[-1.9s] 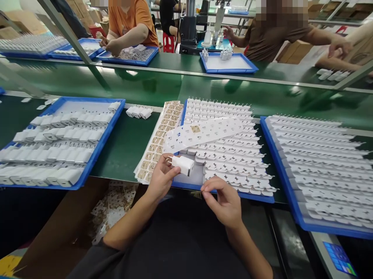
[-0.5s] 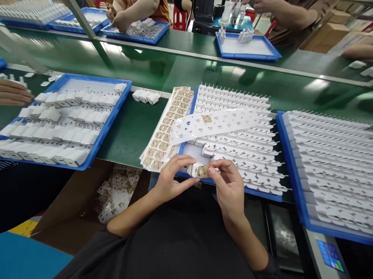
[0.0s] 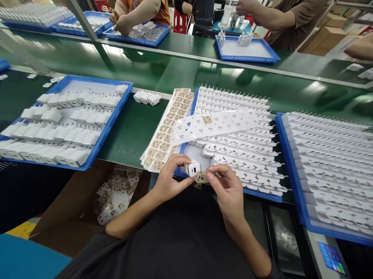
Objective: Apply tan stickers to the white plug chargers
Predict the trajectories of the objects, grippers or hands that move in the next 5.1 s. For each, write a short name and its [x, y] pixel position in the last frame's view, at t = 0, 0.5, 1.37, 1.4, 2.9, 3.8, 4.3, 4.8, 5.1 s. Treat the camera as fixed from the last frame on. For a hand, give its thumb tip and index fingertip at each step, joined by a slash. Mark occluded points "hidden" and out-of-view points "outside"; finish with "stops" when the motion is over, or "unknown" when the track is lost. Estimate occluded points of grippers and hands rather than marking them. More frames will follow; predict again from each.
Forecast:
white plug charger: [193, 168] [193, 170] [194, 174] [194, 174] [193, 174] [190, 172] [188, 172] [173, 161] [102, 166]
tan sticker: [202, 177] [202, 177] [198, 174] [198, 174] [196, 174] [191, 179] [190, 178] [178, 200] [139, 198]
left hand: [193, 175]/[191, 164] [194, 177]/[192, 166] [198, 180]/[195, 168] [198, 180]/[195, 168] [196, 180]/[194, 168] [194, 180]/[186, 178] [193, 180]/[184, 178] [176, 168]/[164, 158] [91, 173]/[73, 165]
right hand: [209, 174]/[210, 172] [209, 173]/[209, 171] [205, 172]/[206, 170] [205, 172]/[206, 170] [202, 172]/[203, 171] [197, 174]/[196, 170] [197, 175]/[194, 170] [183, 193]/[180, 195] [133, 193]/[133, 194]

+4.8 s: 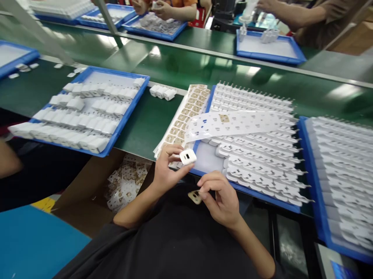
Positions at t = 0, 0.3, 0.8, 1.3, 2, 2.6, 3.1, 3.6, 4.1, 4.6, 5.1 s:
white plug charger: [186, 157] [120, 155] [133, 161] [172, 109] [185, 105] [178, 96] stops
tan sticker: [195, 197] [150, 190] hidden hidden hidden hidden hidden hidden hidden hidden hidden
nearly empty white backing sheet: [231, 124] [231, 124] [231, 124] [231, 124] [231, 124] [237, 119] [243, 155] [214, 155] [110, 191] [119, 197] hidden
tan sticker: [224, 119] [224, 119] [224, 119] [224, 119] [224, 119] [227, 113] [241, 127] [269, 154] [202, 181] [203, 175] [236, 186]
left hand: [192, 165]/[181, 153] [113, 161]/[97, 151] [127, 168]/[115, 160] [170, 114]/[164, 108] [193, 101]/[192, 99] [217, 112]/[214, 110] [233, 142]/[233, 133] [206, 143]/[204, 135] [104, 184]/[102, 185] [123, 179]/[119, 179] [204, 148]/[208, 128]
right hand: [200, 190]/[197, 192] [145, 184]/[144, 185] [141, 184]/[142, 181] [164, 183]/[158, 182] [171, 196]/[164, 189] [201, 193]/[189, 188] [238, 145]/[232, 135] [283, 162]/[284, 163] [206, 177]/[208, 180] [208, 176]/[209, 177] [242, 185]/[243, 189]

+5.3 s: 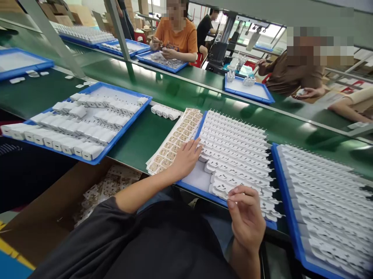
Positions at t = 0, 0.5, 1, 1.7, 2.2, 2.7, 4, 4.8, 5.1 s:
tan sticker: [224, 198] [200, 192] [196, 190] [196, 178] [195, 178] [192, 178] [162, 207] hidden hidden
white plug charger: hidden [194, 168] [196, 174] [194, 176] [193, 177] [191, 176] [160, 157] [147, 141] [165, 125]
left hand: [195, 156]/[202, 147] [191, 173]/[190, 155] [194, 187]/[197, 167] [196, 186]/[195, 171] [196, 186]/[195, 171] [194, 186]/[193, 173] [165, 162]/[157, 152] [146, 145]/[144, 135] [165, 128]/[163, 123]
right hand: [229, 198]/[229, 199] [207, 190]/[207, 191] [204, 185]/[204, 186] [205, 175]/[206, 173] [203, 175]/[204, 174] [200, 175]/[206, 170] [165, 199]/[161, 198] [130, 195]/[129, 191] [151, 192]/[147, 193]

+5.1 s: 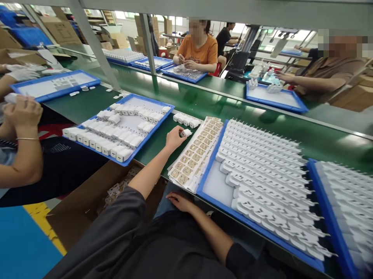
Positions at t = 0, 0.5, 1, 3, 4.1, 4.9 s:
sheet of tan stickers: [196, 152] [196, 152] [196, 152] [211, 159] [206, 177] [198, 188]
left hand: [185, 136]/[184, 131] [201, 156]/[199, 145] [193, 150]/[190, 142] [199, 151]/[199, 154] [193, 161]/[190, 159] [194, 183]/[189, 179]
right hand: [169, 199]/[165, 199] [190, 224]/[179, 220] [197, 206]/[188, 202] [212, 186]/[213, 179] [227, 208]/[221, 203] [232, 211]/[234, 208]

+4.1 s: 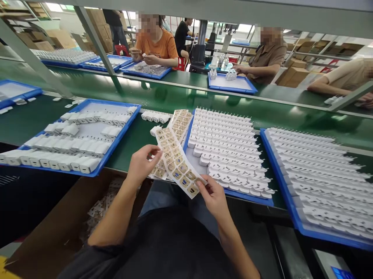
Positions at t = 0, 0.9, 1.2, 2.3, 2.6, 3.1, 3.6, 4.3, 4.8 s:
sheet of tan stickers: [178, 162] [167, 170] [172, 162] [150, 159] [150, 158] [152, 157] stops
tan sticker: hidden hidden hidden [181, 178] [181, 178] [185, 170] [192, 180] [183, 179] [185, 174]
white plug charger: hidden hidden hidden [201, 155] [201, 155] [201, 155] [205, 155] [191, 166] [188, 166]
left hand: [162, 151]/[161, 150] [164, 169]/[160, 168] [149, 141]/[144, 149] [184, 165]/[186, 161] [182, 165]/[187, 160] [186, 164]/[191, 161] [202, 161]/[207, 153] [187, 170]/[188, 160] [184, 175]/[188, 161]
right hand: [198, 182]/[194, 181] [202, 183]/[202, 180] [208, 179]/[209, 176] [188, 173]/[183, 165] [185, 172]/[182, 170] [192, 176]/[189, 172] [199, 187]/[198, 185] [190, 181]/[190, 180] [192, 175]/[192, 176]

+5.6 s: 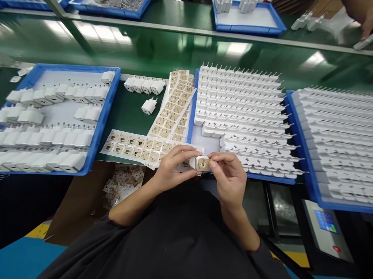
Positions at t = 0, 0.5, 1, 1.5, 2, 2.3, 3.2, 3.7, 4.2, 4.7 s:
sheet of tan stickers: [150, 150] [150, 150] [150, 150] [150, 150] [150, 150] [150, 150] [145, 157] [148, 154] stops
tan sticker: [203, 164] [202, 164] [198, 163] [197, 164] [199, 190] [203, 189] hidden hidden hidden hidden
white plug charger: [199, 163] [198, 163] [196, 157] [195, 159] [201, 147] [216, 148] [212, 153] stops
tan sticker: hidden hidden hidden hidden hidden hidden [185, 176] [185, 176] [186, 173] [202, 180]
left hand: [201, 171]/[202, 154] [200, 170]/[202, 155] [198, 165]/[197, 159] [197, 166]/[196, 160] [200, 154]/[204, 142] [208, 152]/[221, 145] [141, 158]/[146, 150] [187, 162]/[192, 154] [183, 166]/[192, 159] [190, 148]/[195, 139]
right hand: [212, 161]/[213, 161] [208, 161]/[211, 160] [205, 160]/[203, 155] [203, 159]/[201, 156] [202, 184]/[199, 185] [206, 185]/[202, 185] [130, 172]/[130, 168] [192, 181]/[185, 175] [193, 172]/[187, 169] [210, 181]/[208, 182]

